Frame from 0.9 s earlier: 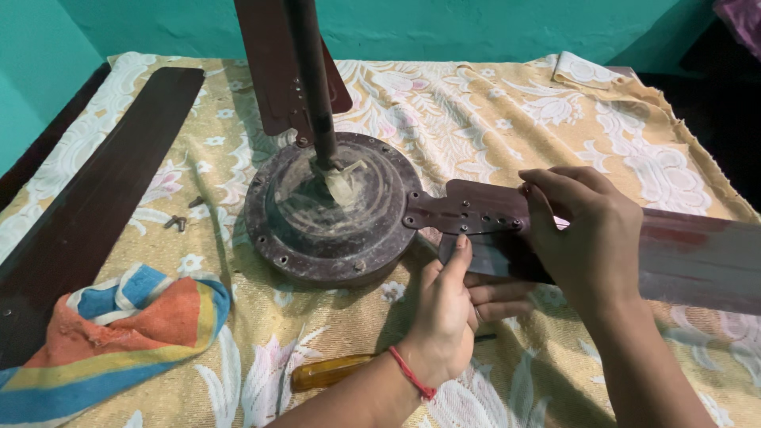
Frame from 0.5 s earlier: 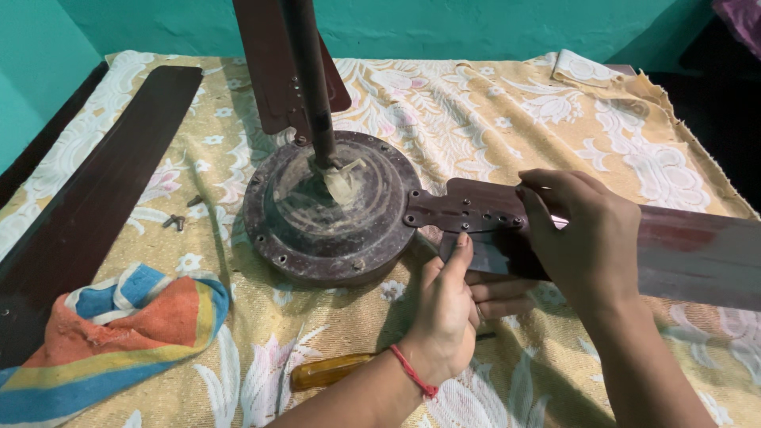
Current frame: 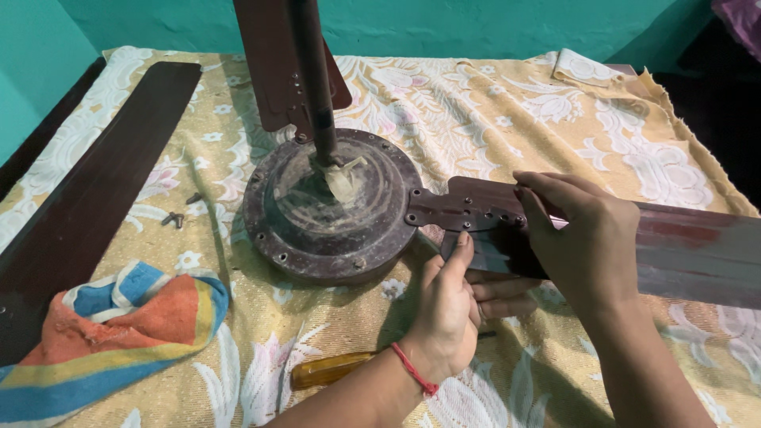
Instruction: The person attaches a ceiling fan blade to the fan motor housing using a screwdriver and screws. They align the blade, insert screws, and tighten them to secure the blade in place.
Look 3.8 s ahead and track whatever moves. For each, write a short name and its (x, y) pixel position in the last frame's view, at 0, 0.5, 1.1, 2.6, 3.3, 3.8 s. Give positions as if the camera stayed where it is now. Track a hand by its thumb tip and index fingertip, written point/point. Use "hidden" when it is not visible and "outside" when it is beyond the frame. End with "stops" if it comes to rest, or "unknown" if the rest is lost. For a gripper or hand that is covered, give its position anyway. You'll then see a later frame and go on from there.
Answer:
dark brown fan blade with mounting bracket: (636, 245) (634, 246) (631, 247) (599, 240) (592, 240) (596, 254)
left hand: (462, 232)/(506, 240) (464, 231)/(508, 242) (467, 235)/(504, 241) (469, 233)/(491, 232) (469, 237)/(486, 231) (472, 236)/(499, 247)
right hand: (522, 192)/(521, 173) (519, 197)/(518, 176) (516, 202)/(511, 186) (436, 193)/(426, 178) (424, 193)/(423, 184) (422, 193)/(421, 186)

